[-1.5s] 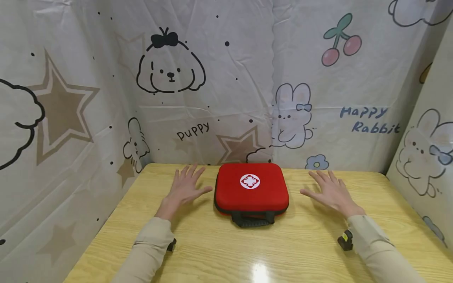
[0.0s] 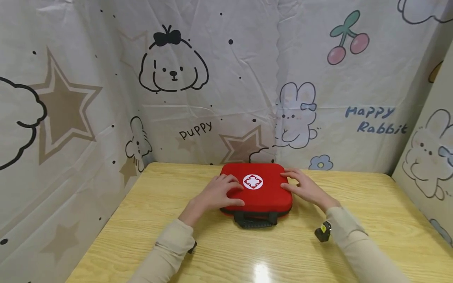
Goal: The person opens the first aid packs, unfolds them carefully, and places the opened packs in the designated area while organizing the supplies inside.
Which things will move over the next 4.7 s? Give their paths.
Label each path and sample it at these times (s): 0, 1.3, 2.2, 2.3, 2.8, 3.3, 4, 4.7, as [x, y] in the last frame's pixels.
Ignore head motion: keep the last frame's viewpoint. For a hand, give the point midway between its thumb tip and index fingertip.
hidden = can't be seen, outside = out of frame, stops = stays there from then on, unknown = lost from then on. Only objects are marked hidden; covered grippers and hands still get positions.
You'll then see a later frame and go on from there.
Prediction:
left hand: [243, 195] [231, 189] [251, 192] [251, 192] [255, 189] [257, 188] unknown
right hand: [279, 178] [279, 194] [274, 185] [273, 186] [272, 191] [272, 193] [288, 187] [285, 193]

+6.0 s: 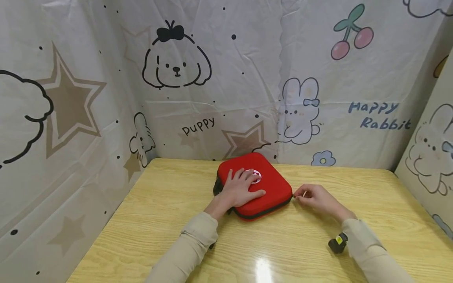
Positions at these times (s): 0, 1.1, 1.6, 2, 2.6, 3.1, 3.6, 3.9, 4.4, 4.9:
right hand: [293, 197] [284, 209] [281, 211] [276, 215] [282, 210] [292, 203] [295, 198] [296, 200] [296, 204] [293, 210]

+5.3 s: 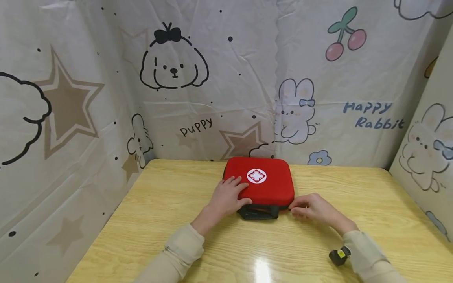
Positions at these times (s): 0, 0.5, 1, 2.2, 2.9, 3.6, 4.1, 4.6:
left hand: [248, 191] [249, 191] [250, 193] [242, 197] [246, 200] [253, 201] [257, 201] [263, 202]
right hand: [289, 210] [287, 211] [283, 212] [296, 199] [289, 208] [282, 212] stops

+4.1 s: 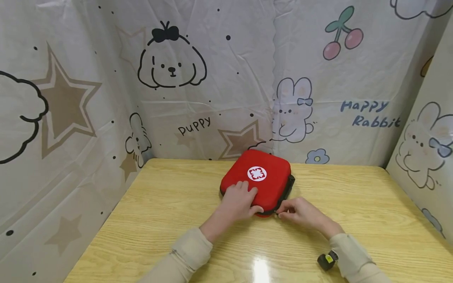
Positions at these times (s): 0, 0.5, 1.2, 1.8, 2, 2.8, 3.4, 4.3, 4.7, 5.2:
left hand: [256, 200] [261, 200] [240, 200] [243, 201] [244, 201] [254, 204] [262, 205] [252, 195] [257, 195] [259, 196]
right hand: [277, 214] [279, 213] [290, 204] [291, 207] [291, 208] [277, 216] [276, 218] [282, 216] [279, 217] [277, 216]

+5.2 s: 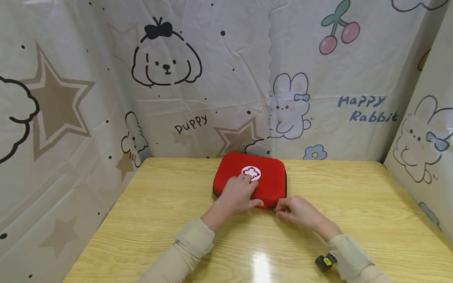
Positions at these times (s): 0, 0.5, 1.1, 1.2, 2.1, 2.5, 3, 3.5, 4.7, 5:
left hand: [257, 194] [256, 195] [249, 195] [249, 195] [242, 191] [234, 186] [231, 182] [249, 201] [240, 195] [259, 196]
right hand: [275, 213] [270, 210] [274, 175] [273, 173] [274, 173] [276, 180] [277, 187] [273, 176] [278, 191] [284, 196]

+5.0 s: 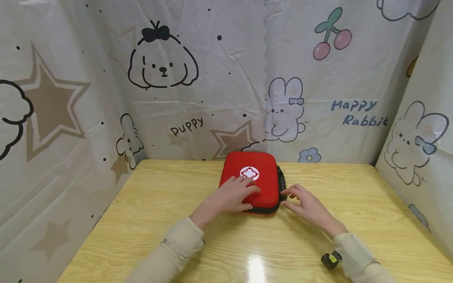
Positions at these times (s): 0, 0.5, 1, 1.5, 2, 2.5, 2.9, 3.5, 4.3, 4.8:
red first aid kit: [250, 182] [249, 182] [249, 182] [249, 181] [247, 178] [247, 178] [247, 178] [247, 178] [247, 174] [246, 171]
left hand: [254, 198] [274, 204] [275, 205] [274, 203] [272, 194] [271, 194] [271, 193] [270, 190] [263, 180] [253, 171]
right hand: [279, 197] [278, 202] [278, 202] [279, 204] [279, 207] [278, 201] [278, 201] [278, 200] [271, 195] [270, 195]

